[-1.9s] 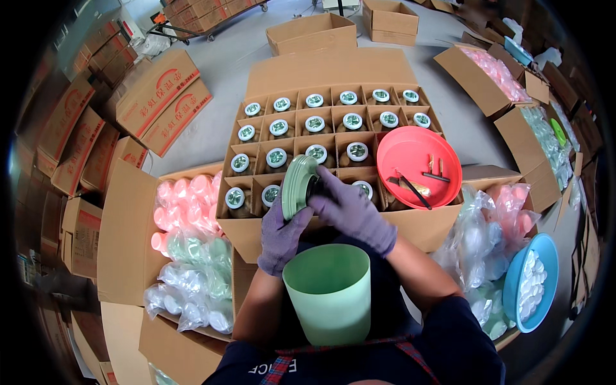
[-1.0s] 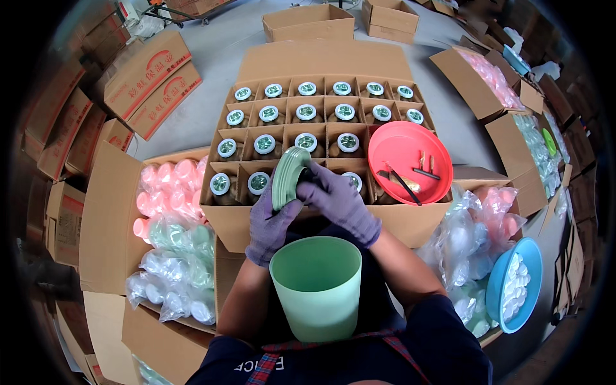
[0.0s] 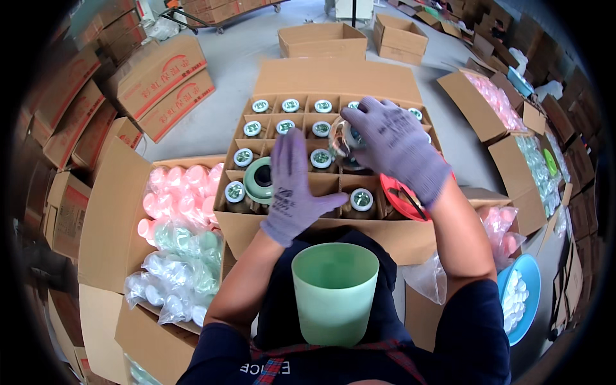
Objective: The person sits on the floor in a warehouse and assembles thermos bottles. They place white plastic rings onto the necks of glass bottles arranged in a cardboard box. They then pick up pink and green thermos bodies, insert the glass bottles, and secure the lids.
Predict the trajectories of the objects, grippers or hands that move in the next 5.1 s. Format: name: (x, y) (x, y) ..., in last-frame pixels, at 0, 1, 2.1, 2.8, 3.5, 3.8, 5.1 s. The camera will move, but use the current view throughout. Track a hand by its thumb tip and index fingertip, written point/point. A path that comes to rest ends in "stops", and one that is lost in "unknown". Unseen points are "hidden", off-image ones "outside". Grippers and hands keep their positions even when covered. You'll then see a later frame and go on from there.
green thermos body: (335, 292) (370, 320) (412, 342) (411, 344) (416, 308) (421, 294) (336, 324)
silvered glass bottle liner: (348, 141) (407, 262) hidden hidden hidden hidden hidden
green cup lid: hidden hidden hidden hidden (336, 353) (333, 333) (313, 141)
left hand: (336, 191)/(299, 133) (333, 351)/(321, 293) (397, 383)/(414, 331) outside/(421, 344) (354, 367)/(359, 317) (328, 352)/(339, 331) (296, 137)/(292, 119)
right hand: (357, 146)/(351, 113) (434, 257)/(414, 212) (411, 327)/(414, 299) (406, 331)/(412, 300) (456, 316)/(438, 291) (460, 308)/(444, 289) (294, 309)/(306, 297)

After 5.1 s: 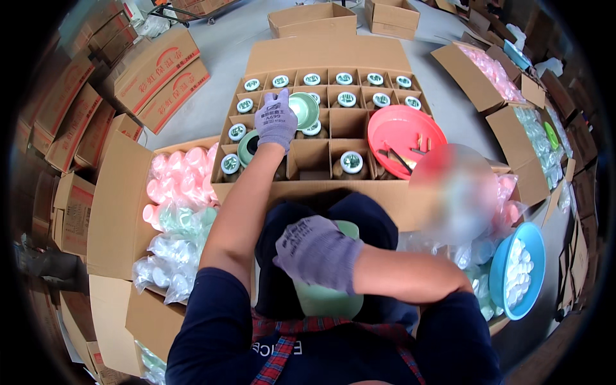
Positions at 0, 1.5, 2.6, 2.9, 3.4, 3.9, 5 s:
green thermos body: (329, 284) (325, 272) (324, 275) (327, 290) (344, 304) (339, 285) (348, 313)
green thermos base with black screw plug: (248, 147) (315, 234) (324, 240) (318, 269) (376, 313) (356, 278) (374, 317)
green cup lid: (301, 111) (287, 105) stops
black two-pronged wrench: (422, 148) (422, 148) (422, 148) (422, 148) (422, 148) (422, 148) (379, 309)
left hand: (284, 108)/(280, 92) (286, 233)/(296, 216) (301, 250)/(315, 224) (300, 225)/(308, 212) (325, 306)/(314, 300) (308, 293)/(307, 291) (332, 324)/(313, 311)
right hand: (285, 267)/(297, 256) (352, 273)/(332, 240) (341, 279)/(336, 220) (341, 270)/(326, 264) (386, 317)/(376, 304) (378, 238)/(383, 222) (384, 315)/(389, 303)

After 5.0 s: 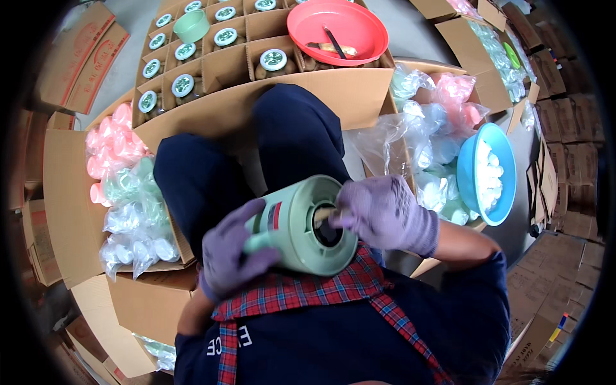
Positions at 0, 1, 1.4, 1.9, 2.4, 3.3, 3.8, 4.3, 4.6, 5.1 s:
green thermos body: (294, 227) (246, 176) (269, 196) (269, 208) (275, 206) (256, 188) (265, 206) (258, 184) (258, 185) (247, 204)
green thermos base with black screw plug: (324, 225) (224, 130) hidden hidden hidden hidden hidden hidden hidden hidden
green cup lid: (191, 26) (191, 26) (191, 26) (191, 26) (191, 26) (191, 26) (191, 26) (191, 26) (182, 53) (241, 140)
black two-pronged wrench: (327, 214) (349, 39) stops
white thermos stopper: hidden hidden hidden hidden (483, 135) (221, 114) (235, 126) (248, 138) (247, 141) hidden
left hand: (277, 245)/(253, 234) (217, 215)/(209, 207) (231, 215)/(229, 192) (243, 239)/(234, 231) (248, 237)/(238, 228) (221, 212)/(224, 199) (246, 223)/(245, 210) (237, 217)/(231, 213) (234, 222)/(228, 214) (238, 159)/(234, 105)
right hand: (336, 222)/(339, 205) (402, 79)/(408, 70) (479, 168)/(486, 161) (467, 171)/(470, 170) (481, 142)/(485, 131) (389, 104)/(396, 88) (247, 169)/(229, 127) (194, 37)/(211, 17) (197, 35)/(190, 24) (296, 144)/(268, 109)

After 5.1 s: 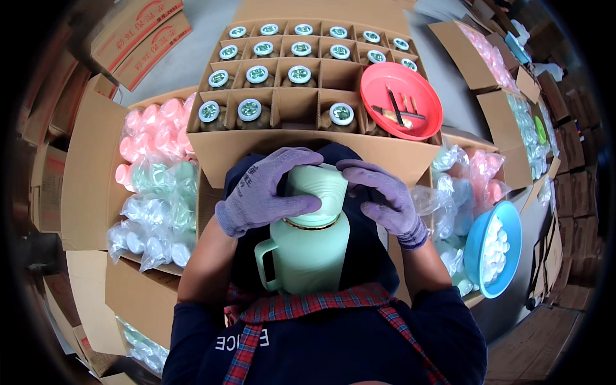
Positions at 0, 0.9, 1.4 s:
green thermos body: (308, 250) (324, 242) (320, 241)
clear plastic bag: (424, 217) (424, 217) (409, 192)
left hand: (307, 207)/(315, 156) (290, 191)/(304, 165) (317, 147)/(321, 101)
right hand: (363, 210)/(347, 172) (437, 222)/(463, 213) (441, 142)/(430, 143)

